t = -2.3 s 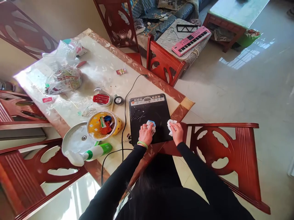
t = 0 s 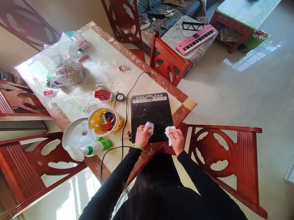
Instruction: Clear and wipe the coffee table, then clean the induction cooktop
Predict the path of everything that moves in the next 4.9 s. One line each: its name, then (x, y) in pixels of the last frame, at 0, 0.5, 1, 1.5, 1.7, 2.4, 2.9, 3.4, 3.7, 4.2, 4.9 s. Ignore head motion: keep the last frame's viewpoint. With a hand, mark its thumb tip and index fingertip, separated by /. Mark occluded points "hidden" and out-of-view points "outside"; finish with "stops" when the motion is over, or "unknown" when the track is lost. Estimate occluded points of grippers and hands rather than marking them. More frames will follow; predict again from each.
blue and white cloth: (149, 128) (161, 127) (166, 121) (164, 120) (163, 120) (163, 120) stops
crumpled white tissue: (170, 133) (154, 120) (151, 130) (147, 133) (139, 127) (135, 136) (135, 133) (135, 132) (142, 118) (134, 122) (134, 110)
left hand: (147, 134)/(150, 126) (157, 139)/(154, 128) (154, 137)/(157, 126) (150, 139)/(152, 128) (142, 135)/(141, 125) (136, 138)/(133, 128) (135, 137)/(131, 128) (136, 136)/(132, 126) (151, 128)/(147, 118) (135, 126)/(134, 118) (136, 114)/(134, 107)
right hand: (170, 132)/(167, 131) (165, 135)/(166, 126) (165, 128)/(165, 122) (164, 126)/(164, 118) (164, 126)/(163, 119) (163, 127)/(163, 118) stops

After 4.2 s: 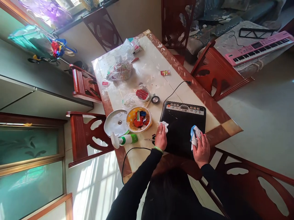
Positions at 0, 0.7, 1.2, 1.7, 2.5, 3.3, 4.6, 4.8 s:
blue and white cloth: (196, 136) (193, 135) (193, 136) (192, 135) (192, 134) (193, 133) (183, 126) (182, 125)
crumpled white tissue: (164, 126) (166, 115) (165, 112) (163, 120) (176, 120) (181, 117) (165, 112) (166, 105)
left hand: (164, 131)/(165, 123) (167, 118)/(167, 112) (165, 117)/(166, 110) (165, 129)/(167, 119) (185, 130)/(181, 117) (191, 129)/(188, 117) (171, 121)/(169, 113) (171, 115)/(171, 108)
right hand: (194, 143)/(195, 134) (192, 143)/(194, 134) (192, 142)/(193, 133) (192, 142)/(193, 132) (192, 143)/(194, 132) (192, 142)/(194, 132) (185, 134)/(181, 125) (183, 134)/(180, 124)

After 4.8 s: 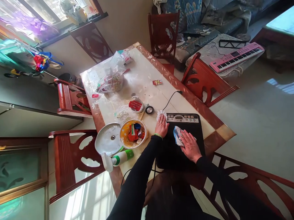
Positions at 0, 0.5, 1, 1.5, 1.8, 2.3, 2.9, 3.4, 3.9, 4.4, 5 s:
blue and white cloth: (180, 136) (181, 136) (185, 142) (185, 142) (185, 142) (185, 142) (185, 142) (185, 142) (185, 142) (184, 141) (167, 142)
crumpled white tissue: (161, 116) (169, 117) (171, 120) (180, 121) (191, 115) (174, 114) (173, 114) (162, 114) (161, 118) (159, 116) (167, 118)
left hand: (168, 125)/(166, 118) (174, 125)/(175, 119) (166, 118)/(169, 118) (172, 123)/(173, 122) (170, 138)/(166, 129) (167, 137)/(159, 128) (167, 137)/(160, 127) (168, 136)/(171, 129) (168, 136)/(170, 128) (189, 147)/(190, 138) (172, 144)/(174, 135)
right hand: (182, 145)/(178, 135) (183, 145)/(178, 135) (188, 126)/(185, 124) (184, 115)/(182, 117) (191, 119)/(189, 120) (176, 115)/(174, 115) (174, 114)/(173, 114) (166, 116)/(164, 117) (160, 116)/(160, 116) (162, 117)/(162, 117) (168, 122)/(168, 122)

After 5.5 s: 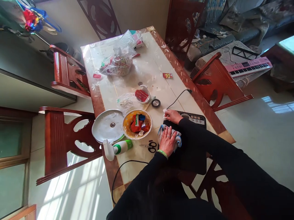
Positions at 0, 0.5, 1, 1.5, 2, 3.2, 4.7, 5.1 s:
black induction cooktop: (183, 142) (183, 142) (183, 142) (183, 142) (183, 142) (184, 140) (194, 137) (197, 134)
blue and white cloth: (170, 137) (169, 138) (168, 137) (168, 136) (169, 137) (169, 160) (172, 135) (183, 146)
crumpled white tissue: (165, 114) (183, 118) (180, 117) (183, 116) (188, 118) (191, 115) (222, 131) (222, 132)
left hand: (174, 141)/(178, 133) (174, 141)/(175, 131) (173, 140)/(173, 131) (173, 140)/(173, 131) (174, 140)/(173, 131) (173, 167)/(179, 155) (174, 142)/(178, 136) (186, 152)/(194, 145)
right hand: (169, 118)/(168, 118) (184, 121)/(182, 121) (183, 120)/(181, 121) (186, 121)/(184, 122) (191, 122)/(188, 123) (192, 116)/(190, 116) (221, 134)/(221, 134) unknown

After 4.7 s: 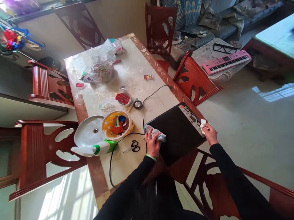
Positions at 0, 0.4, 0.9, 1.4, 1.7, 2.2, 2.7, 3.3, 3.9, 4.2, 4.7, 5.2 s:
blue and white cloth: (155, 134) (167, 144) (176, 138) (185, 131) (172, 113) (175, 123) (166, 151) (160, 142) (167, 139) (162, 128) stops
crumpled white tissue: (203, 124) (203, 125) (204, 126) (205, 125) (204, 124) (203, 125) (203, 129) (190, 138) (190, 138) (193, 145) (185, 153) (179, 156)
left hand: (155, 140)/(159, 134) (169, 148)/(176, 141) (177, 146)/(185, 139) (189, 139)/(196, 133) (179, 121)/(182, 115) (181, 132)/(187, 125) (167, 159)/(175, 152) (159, 147)/(166, 140) (169, 146)/(175, 140) (167, 131)/(170, 123) (167, 133)/(171, 125) (167, 133)/(171, 125)

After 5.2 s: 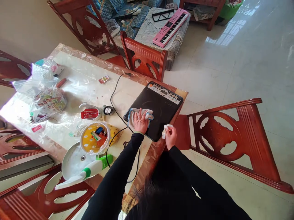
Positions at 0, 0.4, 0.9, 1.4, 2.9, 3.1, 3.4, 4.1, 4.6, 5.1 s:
black induction cooktop: (154, 110) (154, 110) (154, 110) (154, 110) (154, 110) (153, 110) (153, 110) (153, 113) (153, 118) (153, 119)
blue and white cloth: (140, 119) (140, 118) (140, 119) (141, 118) (140, 118) (139, 118) (140, 118) (139, 120) (142, 124) (142, 124)
crumpled white tissue: (166, 131) (172, 118) (172, 119) (159, 139) (175, 111) (177, 113) (182, 102) (164, 94) (172, 114) (171, 114)
left hand: (147, 119)/(146, 111) (147, 119)/(147, 111) (147, 119)/(147, 111) (148, 120)/(147, 111) (147, 120)/(147, 111) (147, 120)/(146, 111) (147, 120)/(147, 112) (146, 120)/(146, 112) (153, 125)/(150, 117) (153, 125)/(151, 117)
right hand: (170, 123)/(170, 125) (176, 113)/(176, 115) (175, 114)/(174, 116) (163, 135)/(163, 137) (178, 110)/(178, 111) (178, 112)/(178, 113) (183, 103)/(181, 103) (162, 93)/(164, 94) (172, 113)/(169, 114) (168, 109)/(168, 111)

